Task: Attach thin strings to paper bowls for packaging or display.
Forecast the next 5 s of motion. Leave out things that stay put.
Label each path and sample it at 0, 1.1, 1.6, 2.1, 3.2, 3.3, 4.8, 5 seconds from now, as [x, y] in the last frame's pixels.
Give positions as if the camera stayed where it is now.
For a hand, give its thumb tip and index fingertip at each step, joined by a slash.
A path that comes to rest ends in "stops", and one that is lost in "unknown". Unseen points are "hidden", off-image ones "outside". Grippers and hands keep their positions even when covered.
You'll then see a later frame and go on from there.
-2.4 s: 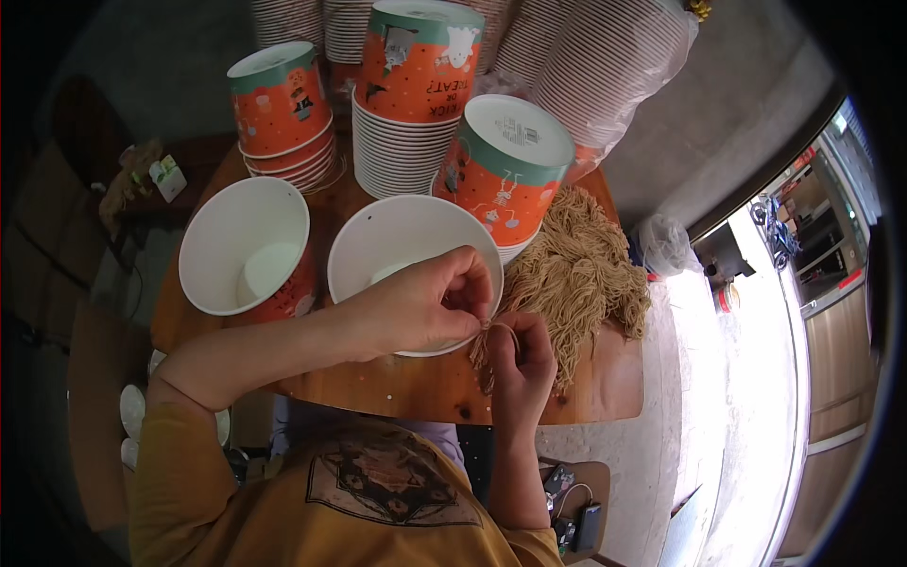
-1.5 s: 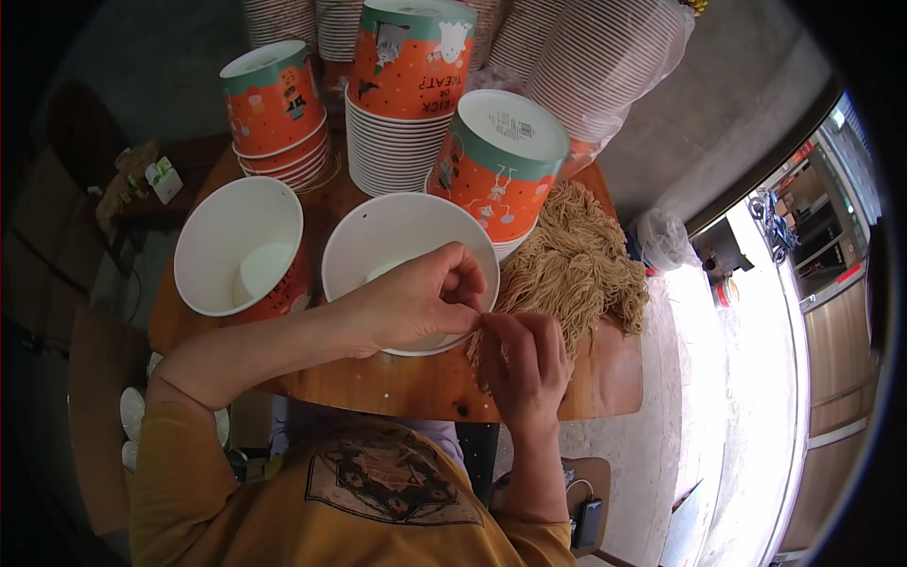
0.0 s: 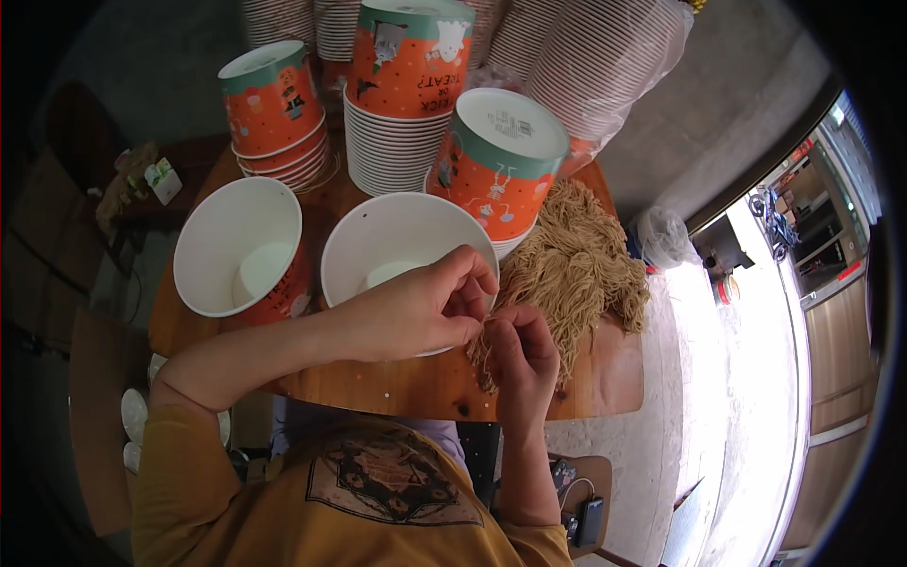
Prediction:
orange paper bowl with white interior: [408, 255] [413, 254] [415, 257] [442, 287] [438, 264] [439, 263] [417, 311] [414, 308]
thin tan string: [489, 322] [474, 327] [481, 330] [430, 330] [429, 295] [430, 295] [473, 280] [468, 284]
left hand: [477, 328]/[485, 293] [459, 320]/[461, 306] [445, 348]/[447, 318] [373, 336]/[388, 330] [399, 351]/[400, 337] [398, 350]/[400, 337] [387, 238]/[400, 228] [486, 381]/[510, 309]
right hand: [500, 323]/[495, 320] [487, 342]/[500, 339] [502, 367]/[511, 362] [460, 320]/[461, 309] [463, 271]/[469, 273] [462, 271]/[468, 273] [588, 293]/[577, 273] [580, 293]/[568, 262]

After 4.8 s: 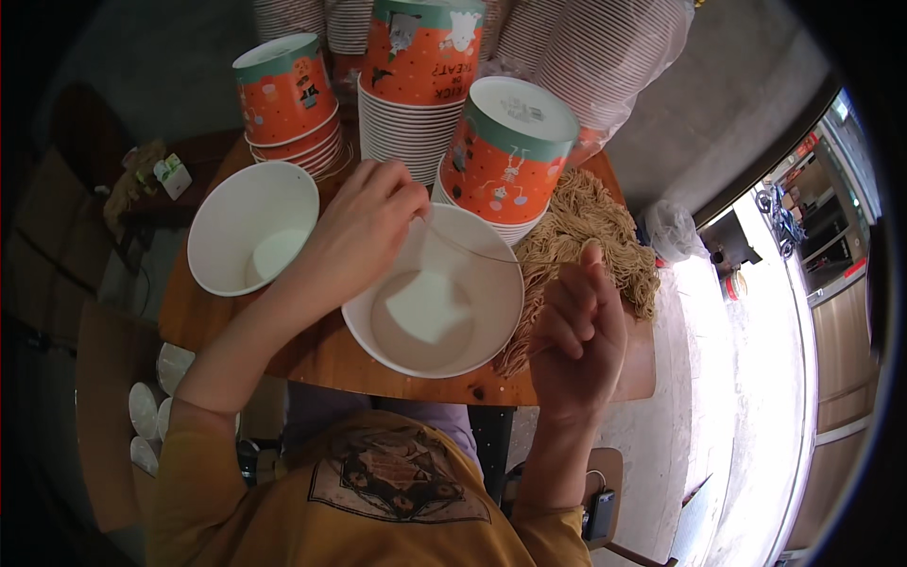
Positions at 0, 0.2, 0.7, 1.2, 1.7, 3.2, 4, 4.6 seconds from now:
orange paper bowl with white interior: [432, 292] [430, 289] [430, 289] [430, 289] [432, 288] [418, 262] [411, 263] [425, 260]
thin tan string: [489, 257] [485, 259] [510, 305] [485, 246] [472, 241] [429, 225] [404, 216] [401, 243]
left hand: [404, 218]/[417, 208] [504, 355]/[528, 280] [451, 411]/[476, 367] [458, 422]/[463, 385] [417, 377]/[439, 361] [466, 330]/[458, 329] [481, 329]/[488, 320] [497, 333]/[502, 325]
right hand: [602, 269]/[591, 248] [594, 267]/[582, 236] [588, 291]/[584, 276] [465, 422]/[474, 389] [468, 390]/[480, 396] [479, 361]/[492, 361] [493, 361]/[500, 348] [505, 339]/[501, 322]

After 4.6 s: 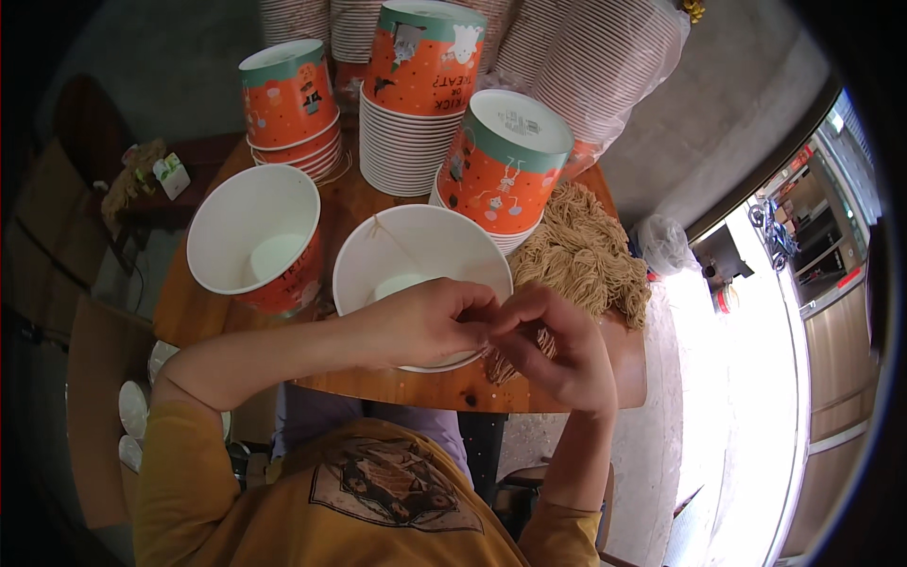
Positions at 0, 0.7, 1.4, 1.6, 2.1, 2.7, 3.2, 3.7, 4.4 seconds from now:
thin tan string: [400, 248] [433, 258] [415, 252] [425, 254] [423, 244] [426, 242] [429, 247] [425, 248] [419, 246]
left hand: [492, 338]/[496, 330] [502, 337]/[495, 345] [495, 335]/[503, 328] [486, 349]/[499, 333] [479, 321]/[487, 298] [469, 330]/[480, 315] [472, 331]/[474, 314] [471, 336]/[471, 315] [494, 338]/[492, 311]
right hand: [499, 343]/[496, 326] [495, 356]/[507, 348] [484, 359]/[493, 351] [501, 347]/[514, 338] [488, 344]/[493, 335] [488, 334]/[499, 336] [484, 343]/[496, 338] [481, 342]/[497, 338] [502, 347]/[512, 338]

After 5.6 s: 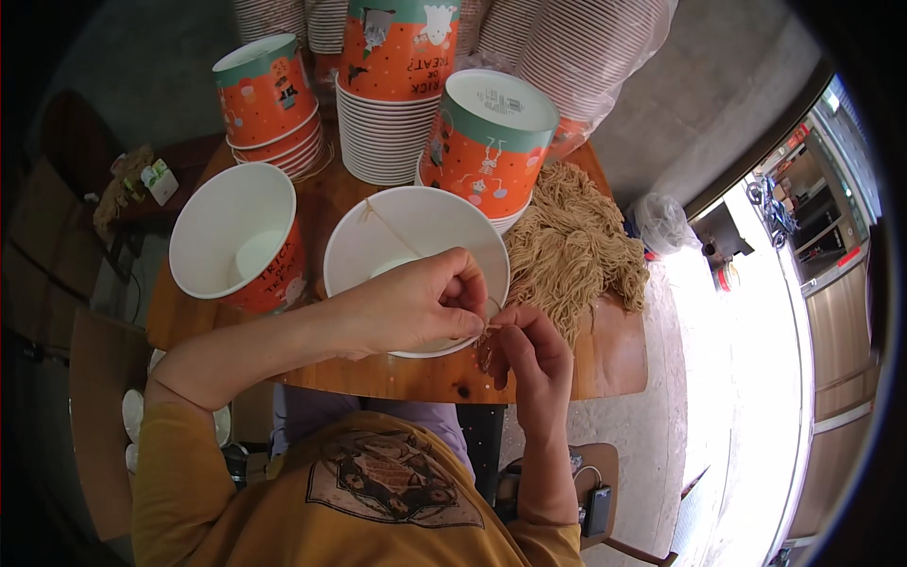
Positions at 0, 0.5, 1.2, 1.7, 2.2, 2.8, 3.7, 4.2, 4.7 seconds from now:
orange paper bowl with white interior: [414, 249] [416, 256] [417, 255] [426, 293] [423, 265] [437, 265] [421, 263] [409, 437] [267, 115]
thin tan string: [400, 238] [409, 244] [407, 242] [479, 278] [468, 261] [453, 256] [432, 239] hidden hidden
left hand: [480, 329]/[477, 307] [481, 339]/[482, 310] [467, 337]/[465, 321] [433, 383]/[465, 375] [445, 339]/[445, 331] [442, 352]/[455, 337] [446, 366]/[437, 344] [373, 384]/[378, 358] [140, 34]/[183, 12]
right hand: [498, 332]/[497, 326] [499, 327]/[496, 324] [499, 326]/[499, 318] [536, 306]/[534, 307] [504, 351]/[509, 338] [469, 287]/[482, 280] [458, 274]/[469, 271] [487, 380]/[489, 357] outside/[366, 11]

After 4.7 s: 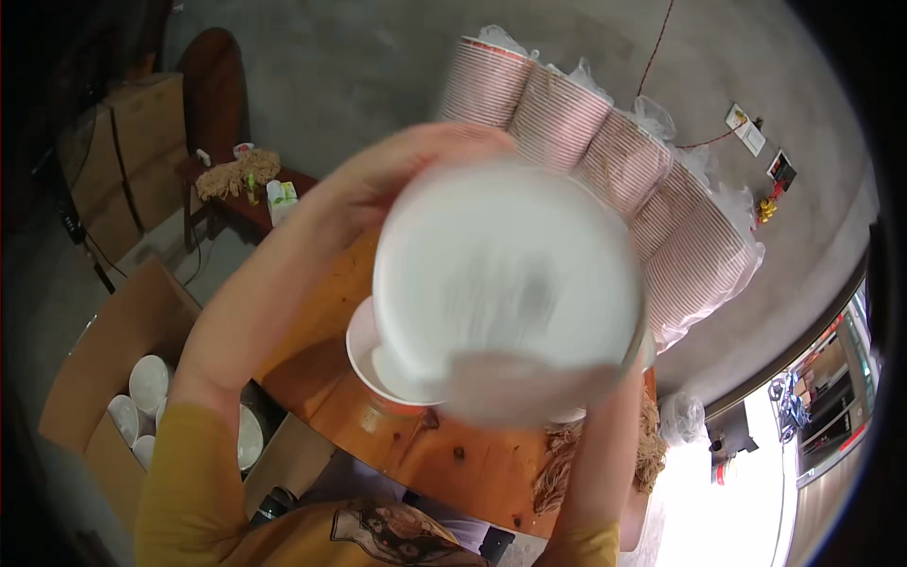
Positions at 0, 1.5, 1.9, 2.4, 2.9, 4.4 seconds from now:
orange paper bowl with white interior: [506, 291] [460, 217] stops
orange paper bowl with white interior: [374, 361] [459, 386] [477, 391] [477, 391] [477, 391] [491, 384]
thin tan string: hidden hidden hidden [537, 479] [537, 482] [462, 442]
left hand: [470, 153]/[502, 163] [386, 340]/[399, 335] [388, 349]/[399, 339] [470, 527]/[507, 501] [455, 503]/[457, 491] [473, 422]/[484, 410]
right hand: [610, 243]/[584, 232] [592, 448]/[591, 443] [569, 438]/[572, 436] [474, 516]/[474, 510] [461, 500]/[456, 503] [481, 439]/[493, 436]

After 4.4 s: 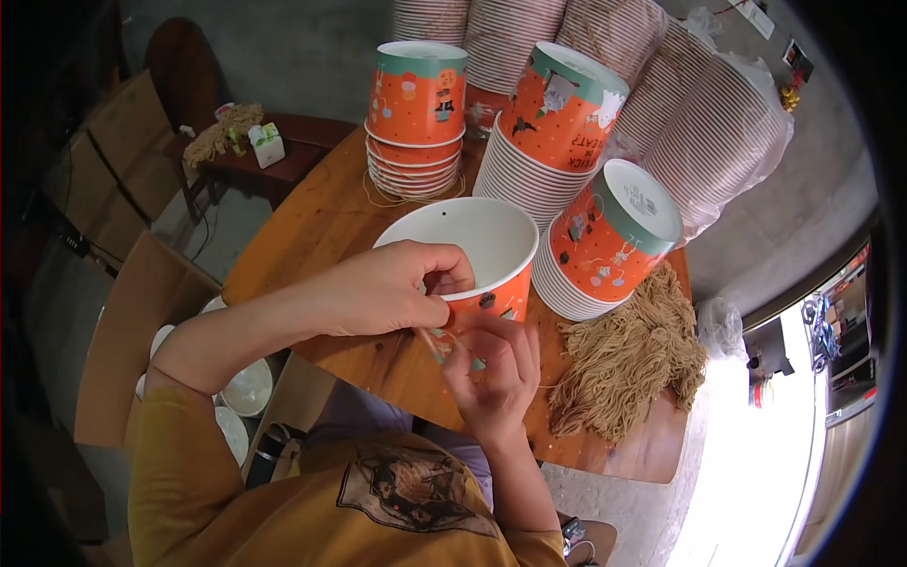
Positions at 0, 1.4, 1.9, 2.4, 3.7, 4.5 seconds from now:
orange paper bowl with white interior: [468, 269] [454, 263] [454, 263] [460, 267] [422, 300] [438, 299]
thin tan string: [434, 344] [475, 316] [478, 326] [496, 328] [499, 340] [529, 340]
left hand: [442, 317]/[458, 301] [466, 323]/[470, 301] [466, 332]/[484, 303] [489, 316]/[497, 324] [493, 330]/[506, 319] [517, 345]/[515, 353]
right hand: [463, 340]/[472, 334] [491, 317]/[502, 320] [494, 318]/[508, 324] [499, 330]/[516, 338] [517, 347]/[517, 334] [543, 336]/[548, 326]

